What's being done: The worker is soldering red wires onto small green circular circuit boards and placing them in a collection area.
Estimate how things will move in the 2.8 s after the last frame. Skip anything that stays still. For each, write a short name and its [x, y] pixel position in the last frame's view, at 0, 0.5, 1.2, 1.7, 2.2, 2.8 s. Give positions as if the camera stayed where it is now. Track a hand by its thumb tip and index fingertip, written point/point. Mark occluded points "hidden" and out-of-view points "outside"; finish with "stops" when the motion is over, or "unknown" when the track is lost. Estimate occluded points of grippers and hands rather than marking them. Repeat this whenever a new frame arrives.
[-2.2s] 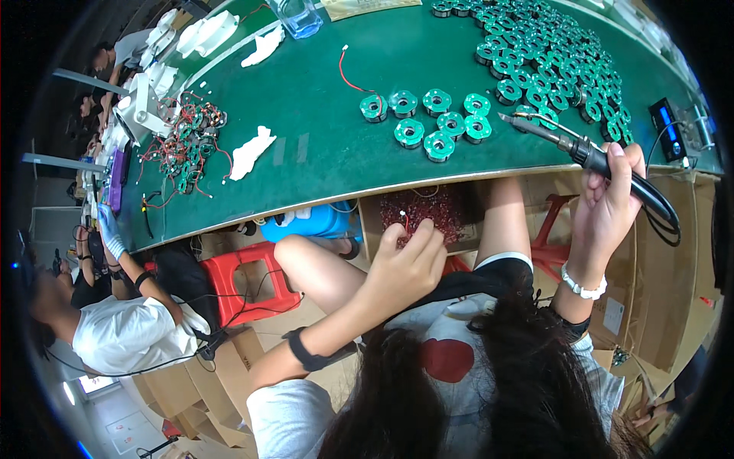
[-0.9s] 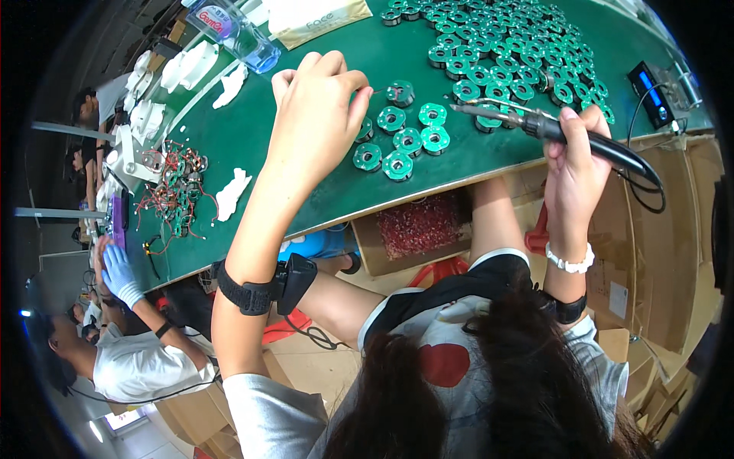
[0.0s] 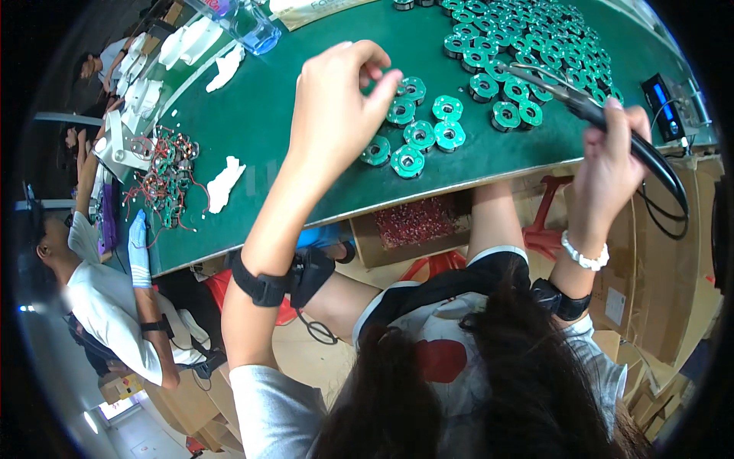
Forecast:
black soldering iron: [587, 109] [637, 199] [635, 199] [626, 200] [627, 205] [584, 178]
round green circuit board: [411, 90] [302, 129] [282, 146] [281, 166] [295, 159] [316, 149]
red wire with white connector: hidden hidden [265, 106] [253, 120] [322, 122] [305, 168]
left hand: [396, 77]/[383, 54] [260, 87]/[261, 73] [272, 140]/[266, 134] [268, 155]/[263, 167] [305, 160]/[292, 164] [279, 172]/[270, 172]
right hand: [612, 101]/[615, 131] [659, 192]/[650, 207] [657, 191]/[651, 210] [646, 190]/[644, 213] [647, 194]/[643, 216] [608, 159]/[608, 183]

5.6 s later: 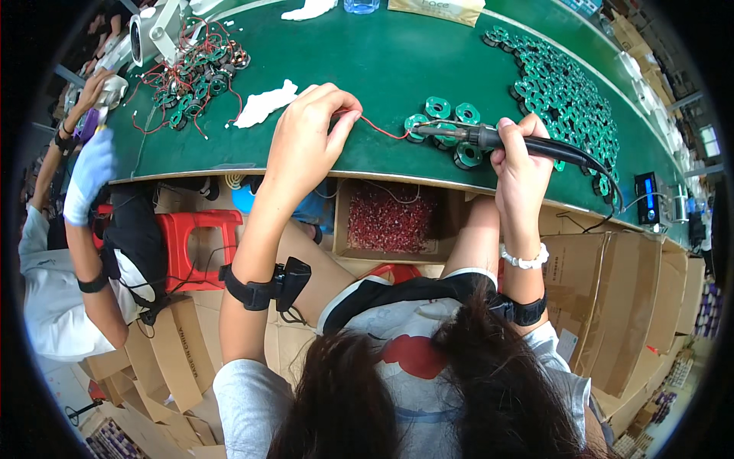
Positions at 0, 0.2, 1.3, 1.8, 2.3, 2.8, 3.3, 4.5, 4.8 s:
black soldering iron: [486, 138] [486, 135] [494, 135] [580, 210] [578, 235] [591, 230] [598, 204] [592, 221] [593, 227]
red wire with white connector: [376, 127] [376, 128] [403, 206] [413, 238] hidden hidden hidden hidden hidden
bunch of green boards with red wires: hidden hidden hidden hidden hidden hidden [186, 69] [199, 57] [260, 10]
right hand: [504, 118]/[517, 144] [505, 116]/[517, 139] [515, 118]/[525, 142] [603, 198]/[601, 217] [606, 230]/[598, 232] [612, 226]/[605, 230] [614, 201]/[608, 206] [607, 222]/[601, 223] [608, 226]/[602, 227]

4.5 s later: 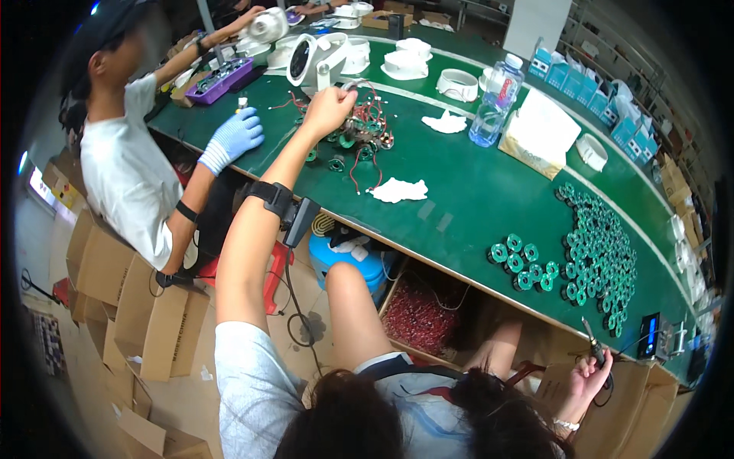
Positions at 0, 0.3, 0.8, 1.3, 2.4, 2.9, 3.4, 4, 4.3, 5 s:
black soldering iron: [596, 350] [596, 355] [599, 330] [612, 332] [589, 275] [602, 309] [600, 352] [594, 356] stops
round green circuit board: [498, 252] [498, 252] [498, 252] [498, 252] [498, 252] [498, 252] [498, 252] [516, 247] [516, 247] [539, 258]
cluster of round green circuit boards: [529, 265] [529, 265] [529, 265] [529, 265] [529, 265] [529, 265] [529, 265] [531, 267] [529, 266] [548, 276]
bunch of green boards with red wires: [360, 120] [428, 120] [469, 203] [488, 208] stops
green circuit board with red wire: hidden [415, 165] [451, 219] hidden [458, 225] stops
left hand: [356, 95]/[343, 110] [434, 86]/[413, 105] [467, 189]/[454, 194] [506, 202]/[505, 179] [524, 189]/[519, 183] [498, 273]/[496, 249] [508, 303]/[493, 248] [520, 298]/[507, 231] [515, 300]/[511, 227] [540, 306]/[537, 236]
right hand: [609, 351]/[603, 352] [608, 355]/[604, 355] [614, 329]/[609, 329] [626, 333]/[621, 334] [603, 276]/[602, 285] [616, 310]/[613, 318] [615, 355]/[608, 362] [608, 361]/[603, 364] stops

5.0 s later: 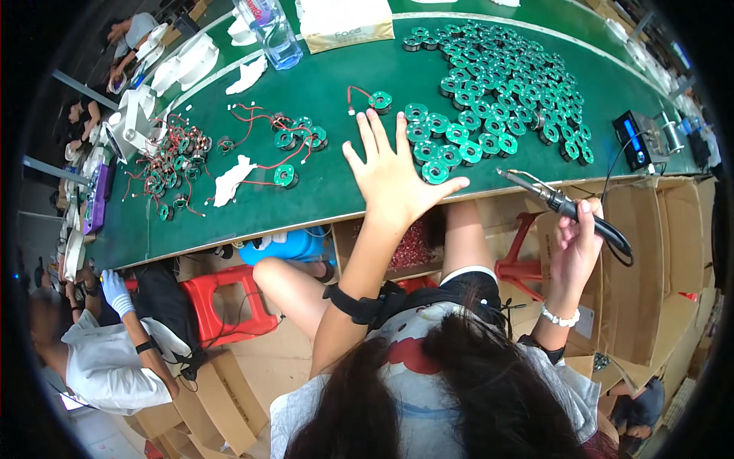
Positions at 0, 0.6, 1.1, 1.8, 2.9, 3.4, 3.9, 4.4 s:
black soldering iron: [562, 204] [580, 214] [585, 216] [591, 212] [620, 225] [621, 238] [619, 234] [623, 202]
cluster of round green circuit boards: [444, 146] [473, 133] [486, 126] [495, 109] hidden hidden hidden hidden
left hand: [459, 183]/[398, 112] [490, 167]/[425, 103] [503, 153]/[434, 91] [515, 130]/[456, 74] [537, 114]/[535, 103] [532, 121]/[544, 119] [431, 275]/[432, 269] [419, 296]/[411, 297]
right hand: [587, 201]/[582, 210] [604, 214]/[598, 223] [607, 215]/[601, 223] [615, 214]/[609, 223] [636, 231]/[630, 236] [636, 239]/[630, 243] [636, 238]/[635, 240] [638, 210]/[627, 210]

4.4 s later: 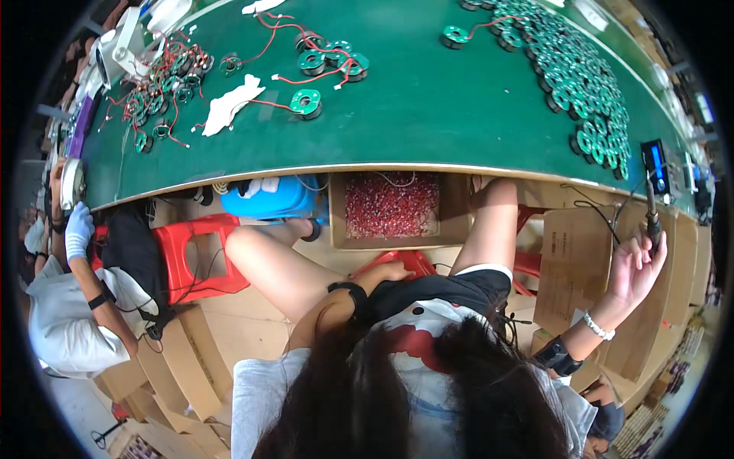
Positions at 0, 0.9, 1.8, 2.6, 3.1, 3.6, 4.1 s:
black soldering iron: [653, 224] [629, 196] [658, 104] [621, 149] [630, 205] [600, 155] [580, 119]
left hand: [413, 270]/[402, 270] [407, 259]/[404, 261] [401, 265]/[406, 261] [427, 240]/[423, 239] [404, 214]/[393, 221] [402, 216]/[389, 221] [388, 225]/[373, 231]
right hand: [664, 235]/[654, 232] [647, 212]/[640, 198] [677, 122]/[668, 107] [644, 157]/[638, 158] [655, 214]/[646, 221] [627, 154]/[625, 181] [606, 116]/[605, 141]

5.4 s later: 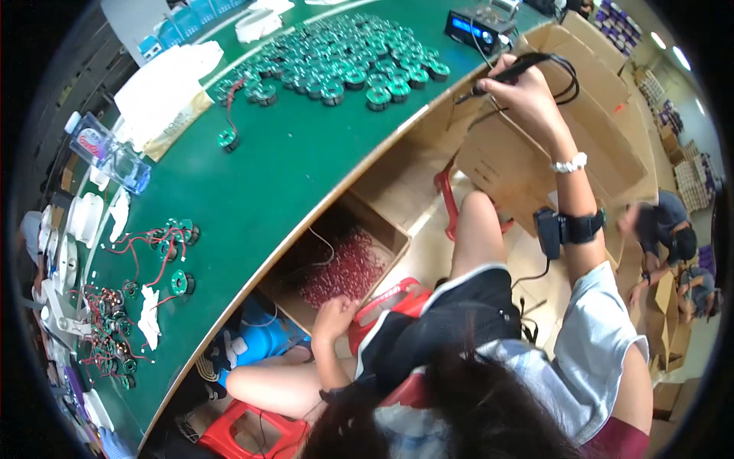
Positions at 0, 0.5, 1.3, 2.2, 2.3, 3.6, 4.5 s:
black soldering iron: [491, 83] [491, 77] [506, 86] [507, 102] [505, 103] [277, 143] [301, 155]
right hand: [486, 79]/[498, 85] [489, 75]/[499, 80] [487, 85]/[499, 86] [491, 95]/[496, 96] [491, 97]/[494, 97] [302, 105]/[293, 139] [345, 156]/[341, 141]

